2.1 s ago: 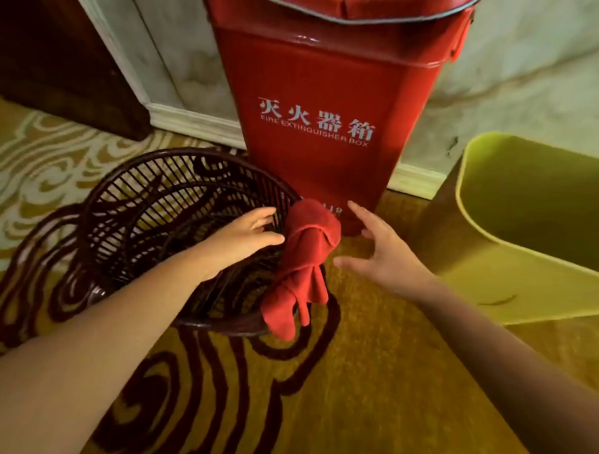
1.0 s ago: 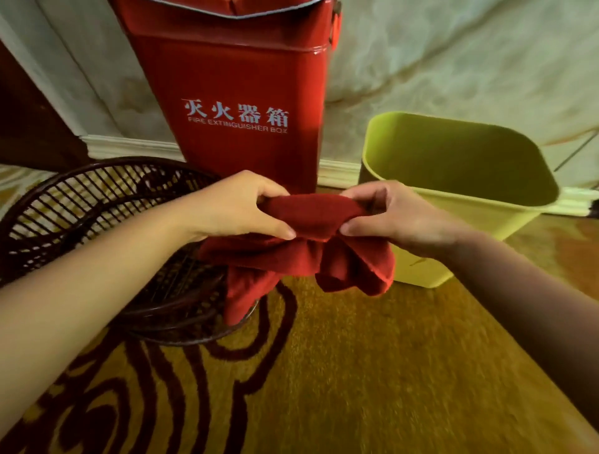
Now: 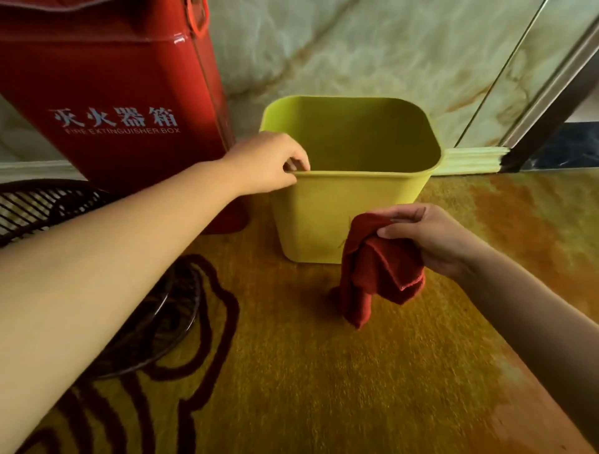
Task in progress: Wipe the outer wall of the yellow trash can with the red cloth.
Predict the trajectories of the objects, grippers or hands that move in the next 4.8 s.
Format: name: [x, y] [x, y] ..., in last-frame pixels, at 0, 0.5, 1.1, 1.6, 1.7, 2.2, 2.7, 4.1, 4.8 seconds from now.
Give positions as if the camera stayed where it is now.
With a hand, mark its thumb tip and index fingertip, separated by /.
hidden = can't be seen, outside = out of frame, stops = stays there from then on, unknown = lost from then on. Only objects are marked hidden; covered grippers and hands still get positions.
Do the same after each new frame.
red cloth: [376, 264] [422, 194] [361, 184] [370, 159] [380, 175] [357, 144] [377, 164] [402, 192] [408, 178]
yellow trash can: [346, 178] [326, 181] [317, 173] [311, 173] [312, 174] [310, 172] [328, 166] [332, 151] [343, 152]
left hand: [295, 182]/[313, 170] [313, 136]/[318, 129] [283, 143]/[300, 116] [270, 141]/[296, 122] [264, 150]/[280, 128] [268, 141]/[295, 125] [313, 124]/[336, 118] [319, 108]/[334, 108] [353, 98]/[364, 102]
right hand: [377, 238]/[364, 218] [443, 147]/[452, 121] [327, 164]/[339, 133] [336, 129]/[345, 109] [354, 147]/[366, 133] [328, 119]/[333, 99] [340, 155]/[371, 114] [365, 166]/[396, 144] [353, 156]/[383, 123]

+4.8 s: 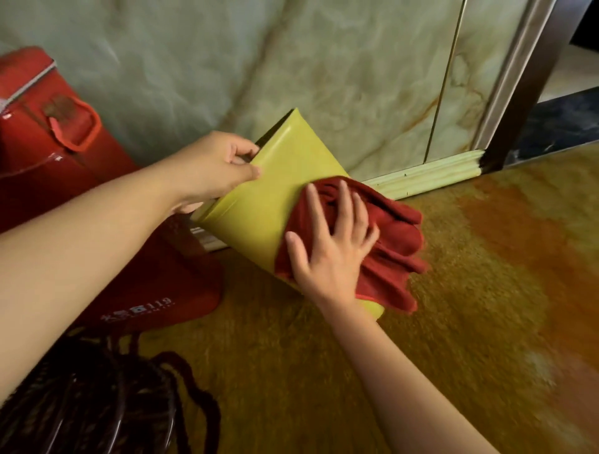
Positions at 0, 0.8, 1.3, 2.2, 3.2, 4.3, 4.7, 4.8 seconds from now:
red cloth: [356, 242] [360, 225] [339, 259] [327, 221] [343, 239] [321, 200] [362, 290] [345, 282]
yellow trash can: [290, 213] [267, 251] [267, 253] [273, 254] [284, 242] [287, 242] [280, 228] [280, 225]
left hand: [265, 169]/[278, 172] [302, 172]/[277, 181] [214, 255]/[239, 196] [213, 250]/[238, 201] [292, 190]/[304, 152] [258, 199]/[288, 179] [256, 183]/[281, 150] [260, 184]/[284, 152]
right hand: [286, 230]/[311, 184] [337, 194]/[345, 153] [299, 257]/[308, 217] [283, 222]/[292, 180] [333, 209]/[343, 171] [283, 185]/[297, 141] [332, 274]/[351, 243] [299, 276]/[321, 237]

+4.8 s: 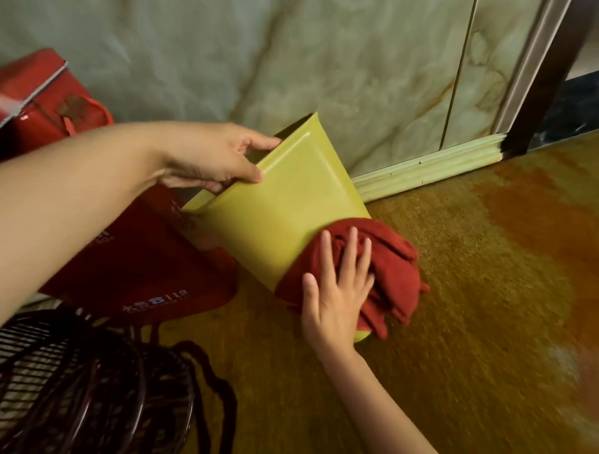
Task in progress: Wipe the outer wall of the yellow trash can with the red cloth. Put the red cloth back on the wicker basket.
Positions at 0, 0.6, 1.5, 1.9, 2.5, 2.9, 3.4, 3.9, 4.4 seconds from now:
red cloth: [354, 273] [390, 301] [395, 259] [385, 264] [400, 294] [394, 345] [251, 428] [151, 422] [18, 397]
yellow trash can: [288, 217] [313, 229] [306, 223] [296, 233] [297, 237] [299, 252] stops
left hand: [266, 176]/[290, 142] [300, 183]/[339, 165] [254, 239]/[250, 229] [274, 207]/[271, 193] [286, 231]/[284, 217] [291, 273]/[298, 243] [232, 411]/[257, 347] [138, 409]/[129, 403] outside
right hand: [307, 267]/[329, 229] [378, 276]/[398, 252] [396, 232]/[397, 217] [394, 233]/[393, 220] [403, 266]/[406, 254] [390, 307]/[391, 298] [258, 390]/[240, 379] [146, 359]/[114, 356] [58, 324]/[46, 297]

